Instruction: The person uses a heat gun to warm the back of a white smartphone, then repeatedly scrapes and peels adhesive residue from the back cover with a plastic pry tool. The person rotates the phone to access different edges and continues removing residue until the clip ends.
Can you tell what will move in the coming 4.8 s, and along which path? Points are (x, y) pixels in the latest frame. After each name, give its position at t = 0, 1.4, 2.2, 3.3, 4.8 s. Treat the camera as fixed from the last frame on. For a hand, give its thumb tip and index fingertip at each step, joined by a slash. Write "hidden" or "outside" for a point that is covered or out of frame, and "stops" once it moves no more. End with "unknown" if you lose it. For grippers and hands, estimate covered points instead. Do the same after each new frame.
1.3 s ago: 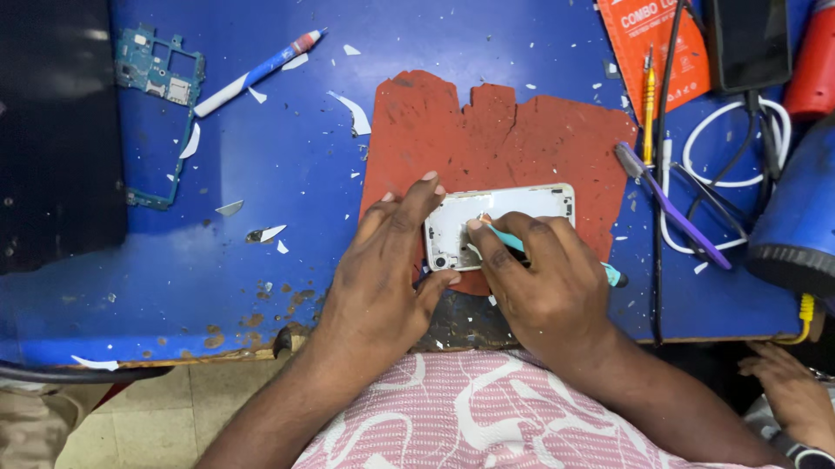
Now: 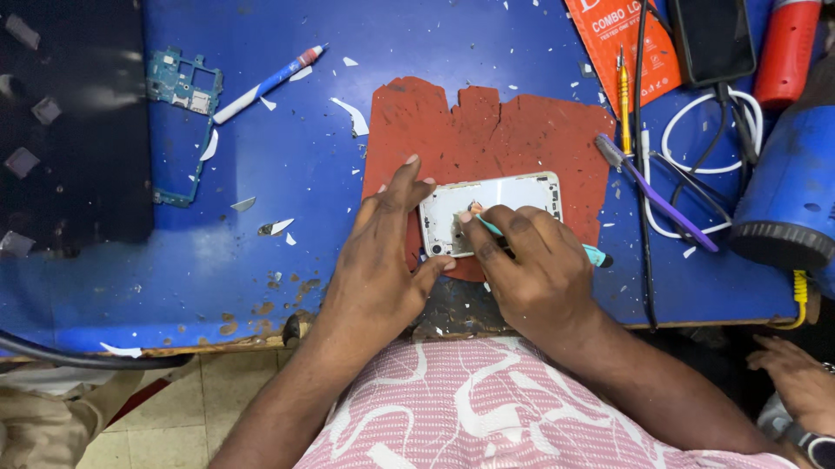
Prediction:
teal blade pry tool: (528, 238) (522, 232) (519, 224) (516, 219) (522, 225)
left hand: (451, 264)/(409, 158) (452, 269)/(413, 164) (452, 257)/(407, 151) (450, 254)/(406, 139) (452, 260)/(410, 147)
right hand: (481, 250)/(465, 213) (473, 241)/(466, 211) (479, 232)/(467, 202) (478, 226)/(467, 197) (480, 236)/(468, 201)

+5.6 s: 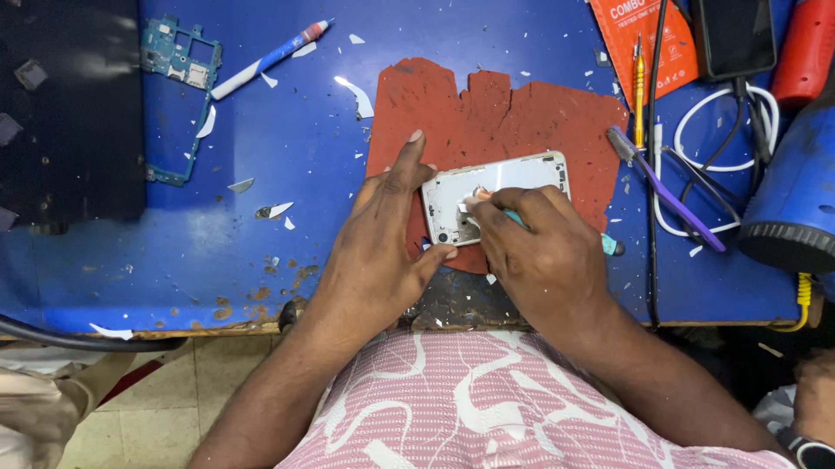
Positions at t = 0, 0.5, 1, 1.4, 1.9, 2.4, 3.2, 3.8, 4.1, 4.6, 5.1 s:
white smartphone: (496, 199) (496, 202) (495, 197) (496, 198) (496, 201) (495, 200) (469, 207) (459, 196) (457, 195) (455, 195) (462, 199)
teal blade pry tool: (524, 220) (525, 222) (524, 209) (535, 214) (527, 213) (541, 239) (563, 278) (557, 276) (556, 276) (555, 274) (585, 219)
left hand: (455, 255)/(411, 132) (450, 257)/(414, 139) (451, 251)/(410, 137) (453, 254)/(416, 137) (450, 258)/(419, 151) (454, 255)/(420, 141) (414, 239)/(429, 219) (471, 294)/(483, 246) (462, 274)/(476, 225) (463, 277)/(479, 228) (442, 261)/(401, 163)
right hand: (478, 225)/(472, 203) (475, 229)/(468, 199) (480, 208)/(472, 187) (483, 213)/(479, 196) (483, 223)/(472, 198) (557, 147)/(539, 135) (520, 286)/(532, 239) (505, 275)/(530, 229) (504, 276)/(530, 229) (503, 274)/(530, 229) (556, 209)/(555, 190)

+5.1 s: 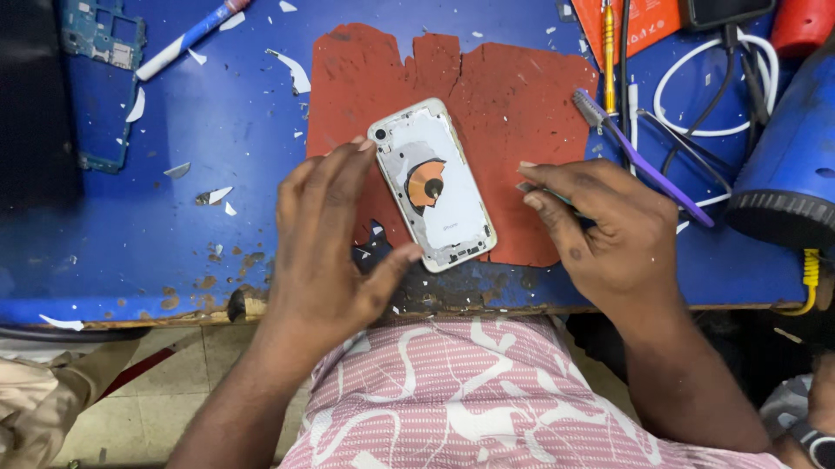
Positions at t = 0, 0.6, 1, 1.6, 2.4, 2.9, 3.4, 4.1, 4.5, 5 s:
white smartphone: (432, 185) (429, 202) (439, 200) (444, 211) (450, 218) stops
teal blade pry tool: (568, 202) (516, 255) (595, 219) (551, 201) (554, 213) (551, 220) (557, 217) stops
left hand: (417, 252)/(362, 147) (402, 208)/(380, 101) (473, 255)/(456, 145) (461, 291)/(420, 185) (447, 307)/(415, 207) (444, 310)/(413, 205) (443, 307)/(413, 203) (445, 303)/(416, 201) stops
right hand: (537, 193)/(534, 171) (476, 242)/(471, 199) (554, 199)/(556, 181) (521, 192)/(529, 179) (513, 203)/(522, 192) (517, 209)/(528, 207) (517, 215)/(526, 205) (517, 211)/(530, 206) (519, 205)/(532, 200) (520, 214)/(532, 204)

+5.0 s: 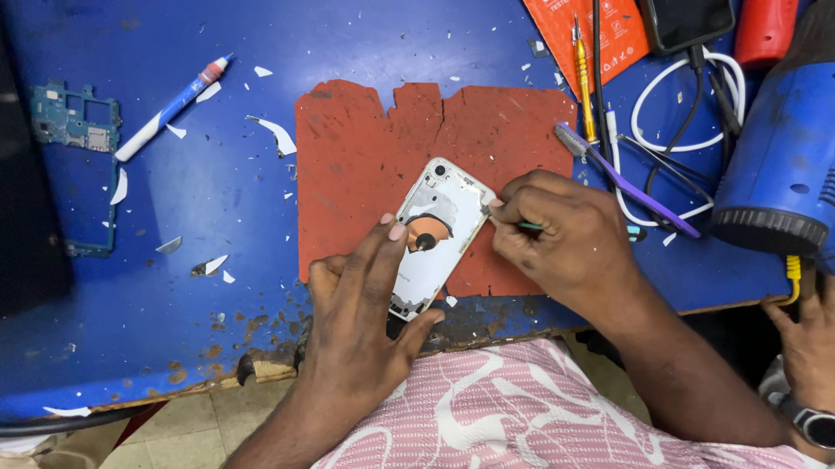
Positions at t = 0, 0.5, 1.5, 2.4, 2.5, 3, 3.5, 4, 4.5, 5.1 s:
teal blade pry tool: (534, 227) (529, 230) (542, 234) (535, 239) (543, 235) (532, 244) (533, 248) (622, 268) (640, 272) (532, 251)
right hand: (497, 226)/(507, 217) (497, 221)/(511, 223) (505, 224)/(517, 217) (496, 238)/(510, 230) (501, 231)/(510, 222) (496, 237)/(500, 220) (494, 240)/(509, 241) (481, 255)/(504, 258) (498, 237)/(510, 238) (495, 239)/(508, 237)

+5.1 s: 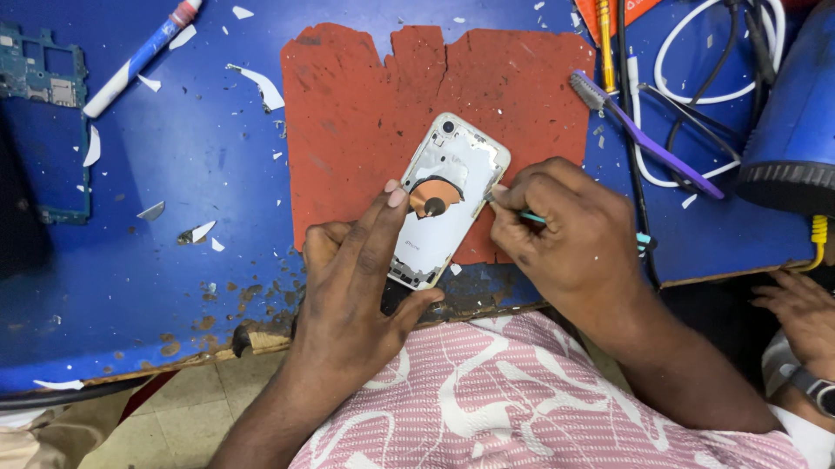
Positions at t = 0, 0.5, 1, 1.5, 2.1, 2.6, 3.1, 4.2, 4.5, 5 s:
white smartphone: (444, 202) (444, 203) (443, 205) (443, 197) (437, 201) (441, 203) (443, 203) (446, 192) (438, 186) (434, 175)
teal blade pry tool: (538, 219) (534, 221) (537, 220) (554, 184) (564, 224) (537, 232) (543, 238) (549, 231) (553, 229) (445, 224)
dark metal tweezers: (689, 116) (689, 116) (689, 116) (689, 116) (689, 116) (689, 116) (689, 116) (689, 116) (689, 116) (739, 74)
left hand: (441, 302)/(395, 196) (443, 303)/(393, 197) (441, 304)/(391, 197) (423, 290)/(405, 177) (433, 270)/(399, 159) (438, 265)/(401, 160) (443, 267)/(406, 161) (438, 255)/(397, 145) (466, 273)/(439, 195) (439, 248)/(444, 243)
right hand: (497, 208)/(512, 205) (494, 209)/(511, 208) (500, 215)/(515, 215) (555, 195)/(552, 158) (529, 239)/(512, 218) (500, 253)/(489, 227) (506, 253)/(496, 226) (512, 239)/(502, 217) (555, 235)/(565, 168) (671, 95)/(671, 82)

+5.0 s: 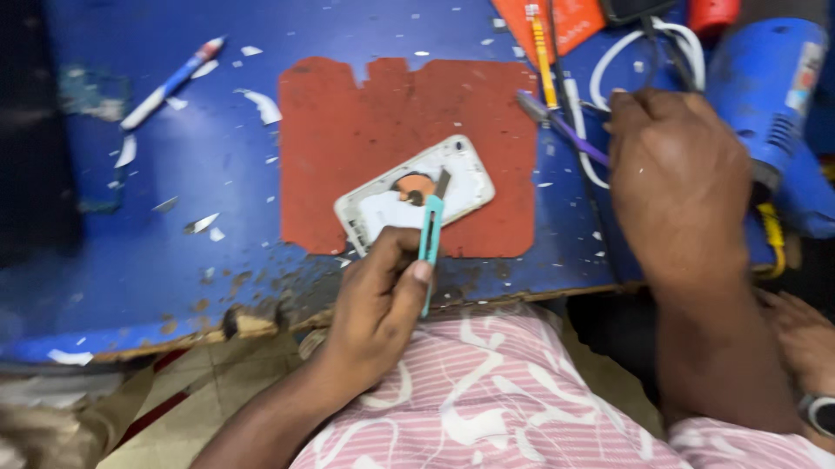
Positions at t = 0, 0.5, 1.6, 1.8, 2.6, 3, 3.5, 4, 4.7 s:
white smartphone: (415, 197) (415, 197) (415, 197) (415, 197) (415, 197) (415, 197) (416, 197) (412, 219) (416, 229)
teal blade pry tool: (429, 241) (416, 233) (447, 236) (450, 235) (500, 260) (470, 248) (582, 212) (564, 223) (515, 230)
dark metal tweezers: (660, 103) (701, 53) (461, 191) (459, 193) (545, 203) (566, 133) (567, 158) stops
left hand: (424, 262)/(429, 259) (420, 246)/(433, 231) (442, 258)/(461, 215) (443, 257)/(463, 215) (492, 278)/(501, 266) (462, 266)/(483, 260) (433, 251)/(394, 167) (418, 274)/(407, 181) (446, 279)/(418, 194)
right hand: (621, 126)/(621, 115) (663, 104)/(664, 93) (479, 211)/(460, 178) (475, 211)/(458, 184) (552, 215)/(541, 231) (583, 146)/(596, 124) (590, 185)/(573, 153) (555, 226)/(544, 202) (507, 255)/(469, 223)

